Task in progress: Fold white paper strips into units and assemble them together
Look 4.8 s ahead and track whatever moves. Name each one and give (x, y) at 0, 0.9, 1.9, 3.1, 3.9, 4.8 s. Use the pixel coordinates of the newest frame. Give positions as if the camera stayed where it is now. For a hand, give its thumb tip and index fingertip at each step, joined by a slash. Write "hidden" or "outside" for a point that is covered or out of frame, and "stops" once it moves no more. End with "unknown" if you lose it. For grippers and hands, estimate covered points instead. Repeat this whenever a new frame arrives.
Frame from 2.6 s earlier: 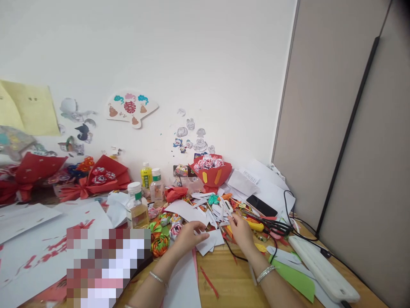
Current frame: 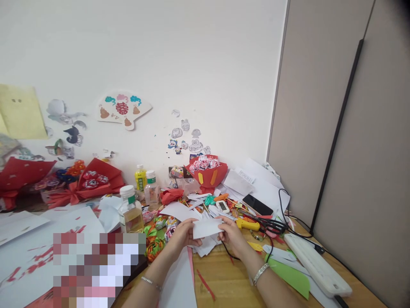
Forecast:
white paper strip: (207, 228) (207, 237) (207, 237) (207, 237) (207, 242) (209, 241)
left hand: (197, 223)/(202, 223) (208, 237)/(207, 240) (210, 239)/(205, 239) (210, 237)/(205, 245) stops
right hand: (219, 227)/(215, 220) (212, 230)/(211, 231) (213, 231)/(211, 221) (213, 234)/(209, 225) (212, 235)/(212, 236) (212, 234)/(214, 234)

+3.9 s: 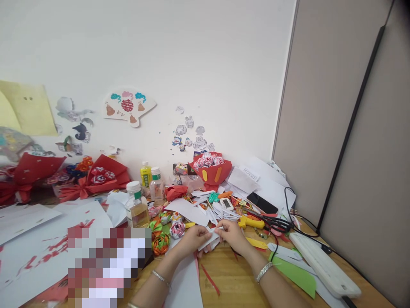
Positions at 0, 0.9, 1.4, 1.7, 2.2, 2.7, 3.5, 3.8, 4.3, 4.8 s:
white paper strip: (211, 237) (212, 236) (212, 236) (213, 232) (214, 234) (211, 245) (211, 243) (216, 245) stops
left hand: (215, 233)/(212, 245) (214, 233)/(211, 242) (213, 234)/(209, 244) (210, 228)/(208, 237) (211, 230)/(211, 235) (216, 237)/(212, 246) (214, 228)/(213, 242) (217, 231)/(214, 244) (214, 232)/(214, 237) (213, 229)/(211, 232)
right hand: (215, 230)/(215, 232) (216, 230)/(218, 230) (214, 231)/(216, 236) (220, 223)/(220, 228) (221, 222)/(218, 221) (214, 228)/(212, 229) (214, 226)/(217, 236) (213, 229)/(213, 232) (216, 227)/(212, 228) (216, 227)/(214, 228)

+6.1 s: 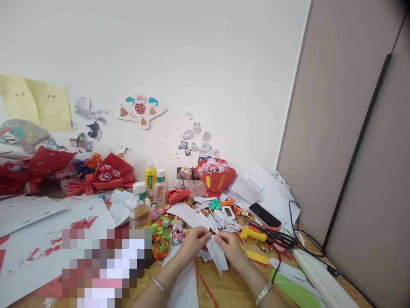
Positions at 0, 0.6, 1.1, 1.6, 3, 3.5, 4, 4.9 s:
white paper strip: (217, 253) (217, 257) (214, 260) (216, 258) (213, 223) (213, 223) (213, 225) (208, 230)
left hand: (215, 233)/(212, 239) (214, 234)/(211, 242) (213, 237)/(211, 244) (211, 237)/(211, 243) (211, 230)/(206, 231) (216, 235)/(209, 238) (212, 228)/(209, 237) (215, 245)/(216, 241)
right hand: (215, 235)/(215, 244) (215, 239)/(215, 245) (214, 238)/(215, 250) (215, 240)/(215, 249) (215, 239)/(211, 236) stops

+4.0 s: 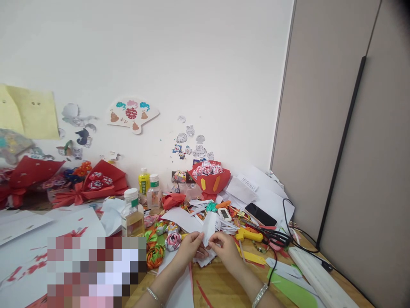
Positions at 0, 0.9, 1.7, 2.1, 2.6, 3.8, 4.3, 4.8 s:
left hand: (207, 232)/(205, 241) (210, 249)/(212, 245) (213, 253)/(214, 248) (214, 250)/(212, 244) (211, 251)/(211, 244) (214, 250)/(213, 240) (214, 252)/(213, 242) (211, 239)/(207, 247)
right hand: (211, 243)/(208, 245) (212, 243)/(209, 242) (212, 245)/(210, 239) (212, 242)/(212, 234) (211, 243)/(212, 240) stops

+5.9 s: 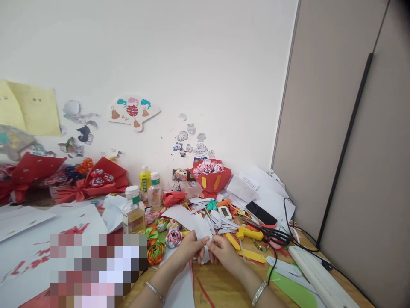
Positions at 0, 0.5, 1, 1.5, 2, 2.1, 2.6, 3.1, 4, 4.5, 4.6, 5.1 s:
white paper strip: (202, 231) (202, 234) (207, 229) (208, 229) (209, 227) (209, 228) (210, 227) (210, 228) (211, 229) (211, 229) (211, 229) (207, 234)
left hand: (211, 235)/(208, 248) (202, 229)/(198, 221) (200, 234)/(198, 239) (208, 237)/(205, 234) (210, 239)/(208, 239) (212, 240)/(210, 239) (214, 240)/(212, 238) (211, 241)/(208, 244) (212, 241)/(211, 248) (206, 246)/(209, 232) (204, 244)/(209, 233) (205, 250)/(208, 251)
right hand: (207, 240)/(208, 251) (211, 242)/(215, 249) (221, 227)/(221, 222) (210, 243)/(209, 244) (208, 241)/(207, 244) (209, 241)/(208, 240) (211, 238)/(211, 236) (213, 239)/(211, 234) (214, 238)/(211, 233) (215, 237)/(213, 232) (215, 237)/(213, 233) (213, 242)/(209, 237)

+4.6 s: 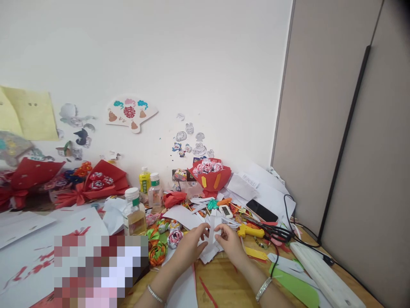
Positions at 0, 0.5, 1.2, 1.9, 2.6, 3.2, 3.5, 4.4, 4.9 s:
white paper strip: (212, 229) (208, 234) (210, 236) (210, 238) (208, 239) (208, 231) (208, 233) stops
left hand: (206, 244)/(211, 233) (207, 251)/(210, 251) (214, 240)/(209, 235) (213, 237)/(210, 235) (212, 243)/(210, 235) (210, 238)/(208, 229) (208, 241)/(208, 231) stops

